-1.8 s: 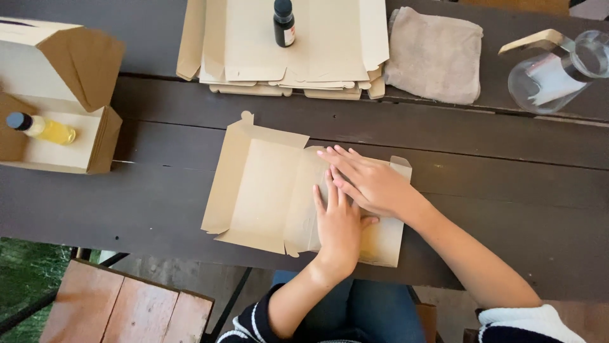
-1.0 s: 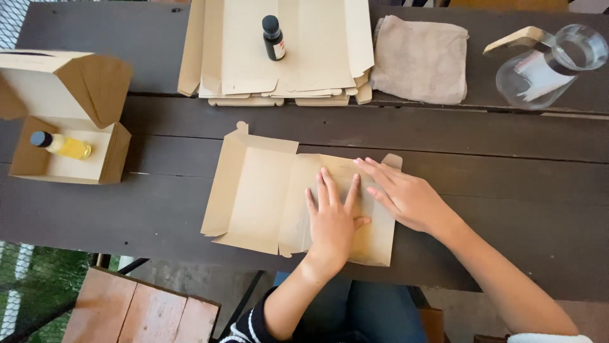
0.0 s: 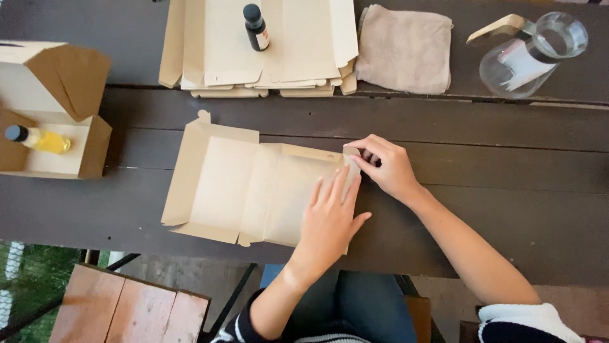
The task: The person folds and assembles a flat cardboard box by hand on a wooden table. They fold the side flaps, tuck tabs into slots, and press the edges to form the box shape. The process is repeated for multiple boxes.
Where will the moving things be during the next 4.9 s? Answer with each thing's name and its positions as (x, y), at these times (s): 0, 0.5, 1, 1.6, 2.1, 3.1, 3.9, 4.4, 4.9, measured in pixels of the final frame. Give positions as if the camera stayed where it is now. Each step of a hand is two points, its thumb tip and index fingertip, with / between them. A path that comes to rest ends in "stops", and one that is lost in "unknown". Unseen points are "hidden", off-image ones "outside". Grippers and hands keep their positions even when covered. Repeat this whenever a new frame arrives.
foldable brown cardboard box: (266, 191) (266, 188) (267, 189) (264, 188) (262, 188) (262, 188) (263, 189) (280, 187) (325, 186)
left hand: (369, 216)/(360, 177) (368, 197)/(353, 174) (365, 190)/(353, 168) (364, 193)/(353, 170) (367, 195)/(352, 171) (372, 198)/(354, 171) (342, 270)/(341, 207) (341, 254)/(341, 246) (375, 188)/(367, 190)
right hand: (352, 154)/(348, 146) (353, 168)/(351, 161) (353, 162)/(354, 160) (350, 156)/(355, 146) (340, 157)/(345, 148) (353, 159)/(353, 146) (344, 188)/(345, 149) (366, 145)/(376, 152) (415, 161)/(381, 110)

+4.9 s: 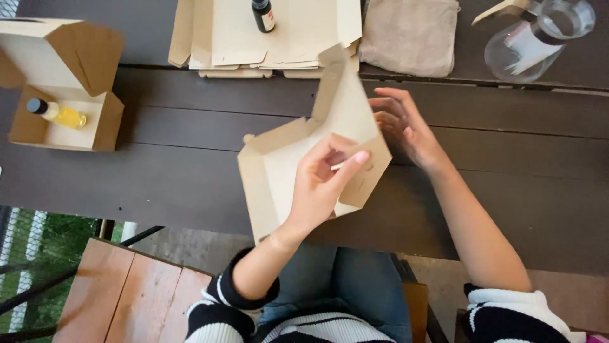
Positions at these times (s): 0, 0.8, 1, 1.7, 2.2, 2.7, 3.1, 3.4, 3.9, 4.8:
foldable brown cardboard box: (319, 152) (357, 143) (342, 124) (330, 126) (345, 109) (345, 103) (354, 109) (353, 105) (353, 110) (349, 111)
left hand: (366, 155)/(358, 157) (296, 36)/(290, 57) (300, 37)/(287, 35) (322, 68)/(335, 45) outside/(327, 15) (322, 27)/(327, 23) (360, 42)/(368, 45) (359, 39)/(365, 45) (363, 50)/(364, 53) (365, 57)/(363, 56)
right hand: (410, 135)/(380, 88) (384, 127)/(378, 88) (379, 110)/(373, 77) (326, 80)/(329, 24) (363, 82)/(353, 44) (389, 54)/(368, 34) (370, 45)/(388, 38) (389, 36)/(391, 34) (399, 28)/(403, 38) (386, 33)/(389, 43)

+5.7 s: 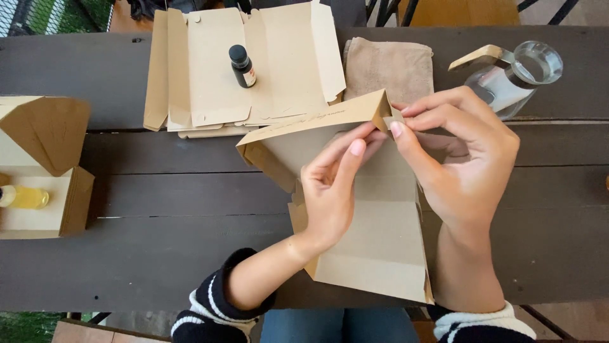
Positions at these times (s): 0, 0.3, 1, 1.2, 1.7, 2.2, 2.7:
foldable brown cardboard box: (357, 195) (341, 196) (334, 188) (332, 188) (351, 176) (368, 172) (350, 194)
left hand: (360, 146)/(370, 126) (354, 161)/(363, 125) (359, 168)/(371, 128) (361, 166)/(375, 128) (399, 196)/(420, 142) (337, 140)/(303, 98) (326, 131)/(317, 104)
right hand: (396, 115)/(399, 127) (388, 127)/(400, 118) (382, 124)/(389, 131) (382, 123)/(389, 129) (439, 83)/(457, 94) (432, 72)/(458, 80) (387, 112)/(398, 86)

